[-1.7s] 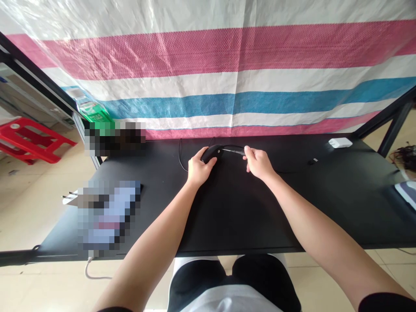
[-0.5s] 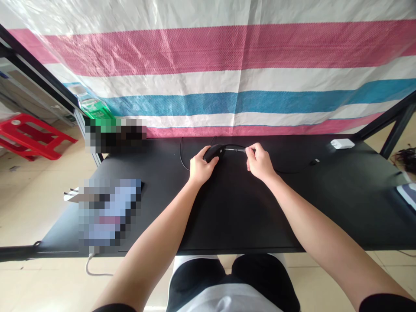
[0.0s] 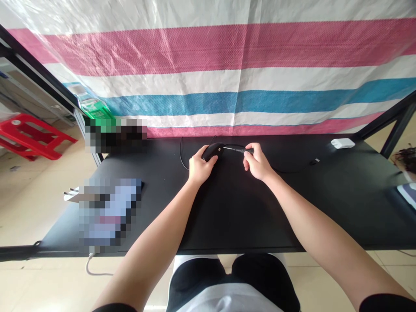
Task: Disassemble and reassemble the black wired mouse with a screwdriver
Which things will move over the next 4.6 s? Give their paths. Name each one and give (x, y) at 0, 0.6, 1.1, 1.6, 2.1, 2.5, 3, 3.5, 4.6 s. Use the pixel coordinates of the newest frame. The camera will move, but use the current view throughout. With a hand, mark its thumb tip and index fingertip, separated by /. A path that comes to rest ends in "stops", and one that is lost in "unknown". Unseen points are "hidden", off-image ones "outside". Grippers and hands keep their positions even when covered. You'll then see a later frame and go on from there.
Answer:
right hand: (243, 151)/(245, 151) (243, 150)/(244, 154) (244, 146)/(248, 158) (242, 150)/(245, 151) (245, 147)/(245, 158) (244, 146)/(247, 154) (243, 151)/(245, 151) (243, 146)/(245, 162) (243, 151)/(245, 155)

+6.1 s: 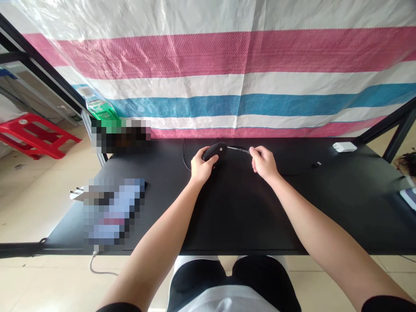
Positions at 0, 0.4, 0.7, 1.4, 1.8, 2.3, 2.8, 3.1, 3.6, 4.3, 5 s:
black wired mouse: (214, 153) (218, 154) (221, 157) (225, 159) (230, 164) (234, 165) (235, 158) (237, 156) (236, 155) (234, 161) (237, 160)
small black-handled screwdriver: (242, 150) (246, 148) (256, 147) (262, 149) stops
left hand: (217, 156)/(212, 148) (219, 157)/(212, 151) (217, 159)/(216, 153) (223, 165)/(221, 153) (227, 174)/(230, 158) (227, 174)/(231, 158) (224, 165)/(224, 154) (223, 161)/(224, 154) (219, 156)/(222, 155) (210, 161)/(213, 151) (225, 164)/(224, 158)
right hand: (248, 146)/(253, 157) (254, 143)/(257, 154) (257, 148)/(260, 148) (265, 153)/(267, 155) (247, 154)/(246, 149) (233, 173)/(233, 156) (244, 160)/(238, 149) (251, 158)/(246, 148) (236, 163)/(243, 147) (235, 168)/(238, 155) (244, 151)/(245, 159)

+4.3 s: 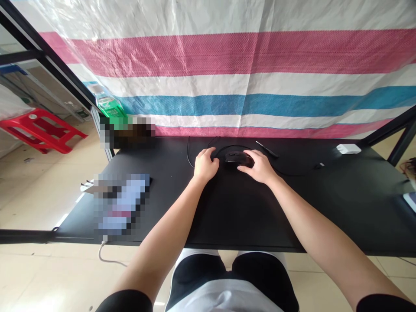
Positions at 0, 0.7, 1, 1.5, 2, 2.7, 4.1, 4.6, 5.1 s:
black wired mouse: (237, 159) (239, 159) (237, 158) (237, 157) (237, 158) (237, 161) (235, 168) (233, 167) (234, 163)
left hand: (213, 159)/(216, 149) (228, 163)/(227, 156) (224, 156)/(225, 164) (224, 156)/(224, 163) (224, 159)/(224, 165) (222, 159)/(221, 163) (215, 162)/(218, 167) (216, 160)/(219, 161) (215, 158)/(217, 159)
right hand: (237, 166)/(241, 153) (247, 150)/(248, 158) (248, 145)/(248, 159) (250, 146)/(247, 159) (249, 147)/(251, 161) (249, 153)/(244, 150) (239, 175)/(238, 159) (240, 174)/(239, 159) (238, 172)/(237, 156)

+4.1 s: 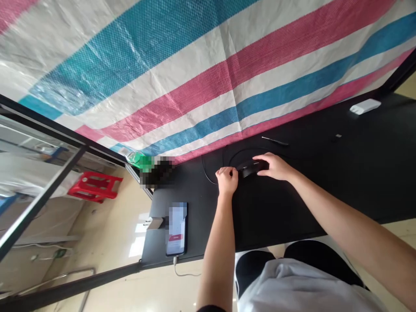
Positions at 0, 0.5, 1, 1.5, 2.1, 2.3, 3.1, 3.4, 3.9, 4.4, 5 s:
left hand: (232, 170)/(236, 173) (231, 168)/(235, 168) (230, 167)/(233, 166) (231, 168)/(234, 168) (230, 170)/(231, 163) (238, 171)/(238, 165) (236, 170)/(236, 165) (235, 174)/(237, 165) (233, 169)/(235, 165) (222, 168)/(223, 162) (223, 169)/(216, 162)
right hand: (257, 173)/(251, 160) (258, 172)/(251, 159) (256, 171)/(249, 157) (258, 172)/(251, 158) (255, 162)/(254, 160) (257, 153)/(261, 163) (259, 161)/(254, 156) (257, 170)/(251, 156) (259, 169)/(253, 156) (276, 143)/(265, 152) (285, 139)/(273, 153)

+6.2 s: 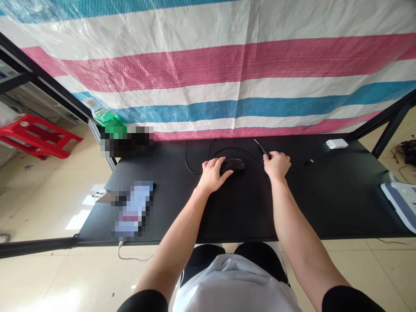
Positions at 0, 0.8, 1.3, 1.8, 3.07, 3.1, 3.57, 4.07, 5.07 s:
black wired mouse: (232, 166) (210, 153) (214, 154) (216, 153) (216, 153) (215, 153) (216, 156) stops
small black-handled screwdriver: (263, 150) (243, 150) (239, 151) (240, 151) (240, 153) (240, 153) (240, 157) stops
left hand: (231, 171)/(226, 158) (202, 150)/(210, 159) (211, 152)/(215, 157) (212, 153)/(213, 153) (216, 158)/(210, 151) (216, 158)/(210, 151) (216, 159)/(214, 152) (217, 159)/(217, 156) (217, 160)/(218, 159)
right hand: (266, 153)/(267, 153) (251, 155)/(251, 153) (247, 156)/(247, 153) (247, 155)/(247, 153) (245, 156)/(244, 153) (245, 156)/(244, 153) (243, 156)/(240, 159) (244, 156)/(241, 158) (245, 155)/(242, 157)

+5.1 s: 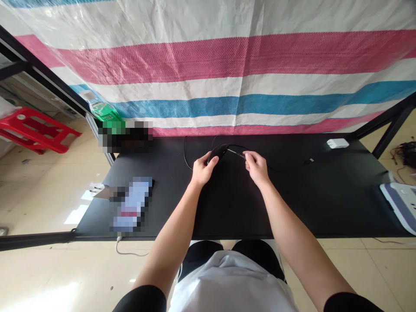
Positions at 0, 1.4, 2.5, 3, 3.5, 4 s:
left hand: (217, 157)/(218, 156) (212, 154)/(215, 160) (215, 156)/(213, 149) stops

